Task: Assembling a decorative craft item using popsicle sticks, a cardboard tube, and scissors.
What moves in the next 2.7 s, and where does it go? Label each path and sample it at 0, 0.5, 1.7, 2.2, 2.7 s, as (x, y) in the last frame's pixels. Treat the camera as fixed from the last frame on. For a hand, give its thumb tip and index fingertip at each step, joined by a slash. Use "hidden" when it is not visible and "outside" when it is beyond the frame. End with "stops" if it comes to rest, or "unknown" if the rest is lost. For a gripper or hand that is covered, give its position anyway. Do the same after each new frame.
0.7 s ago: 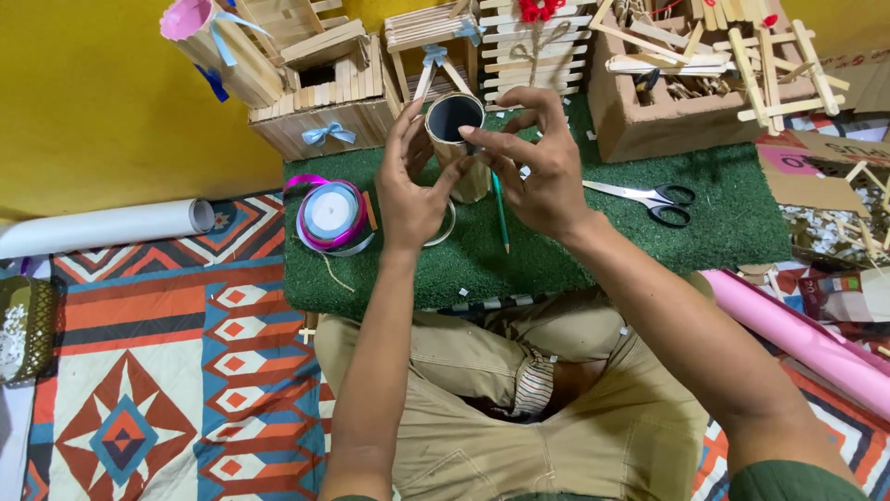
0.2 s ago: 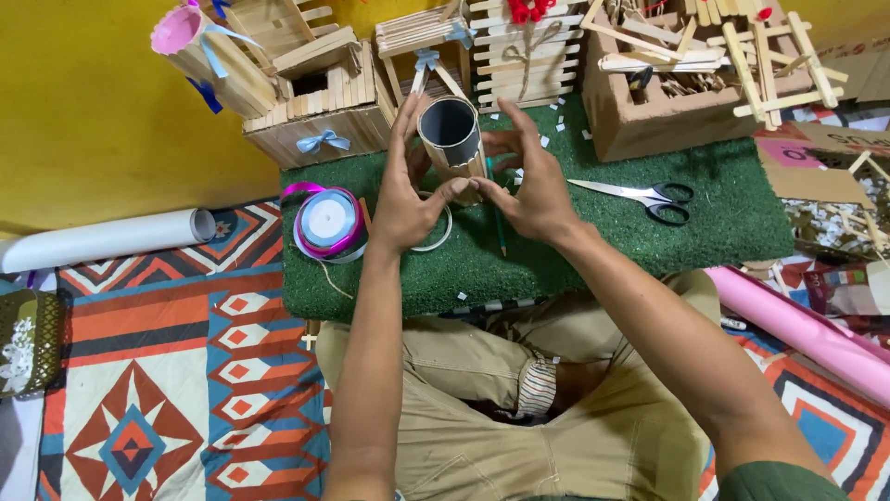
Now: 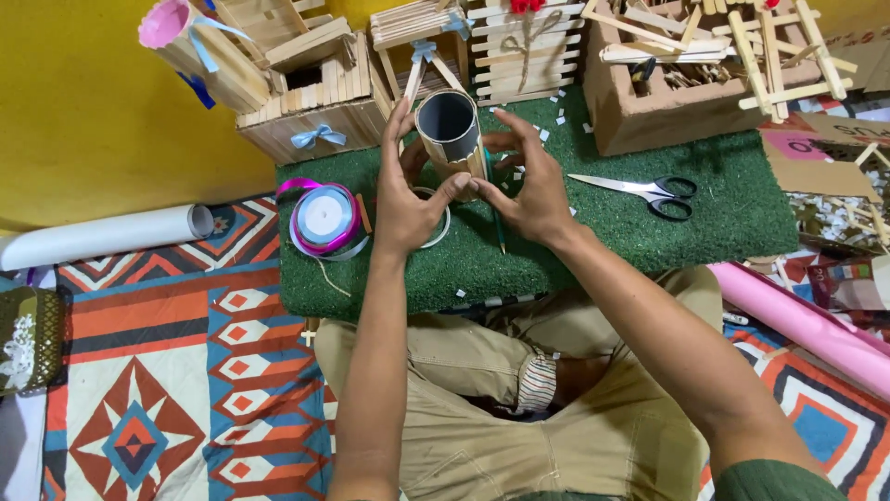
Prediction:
left hand: (473, 173)/(404, 99) (470, 172)/(404, 113) (526, 339)/(525, 314) (379, 242)/(369, 229) (367, 225)/(358, 207)
right hand: (471, 180)/(500, 107) (468, 193)/(479, 134) (494, 157)/(496, 166) (500, 152)/(501, 164) (508, 147)/(507, 160)

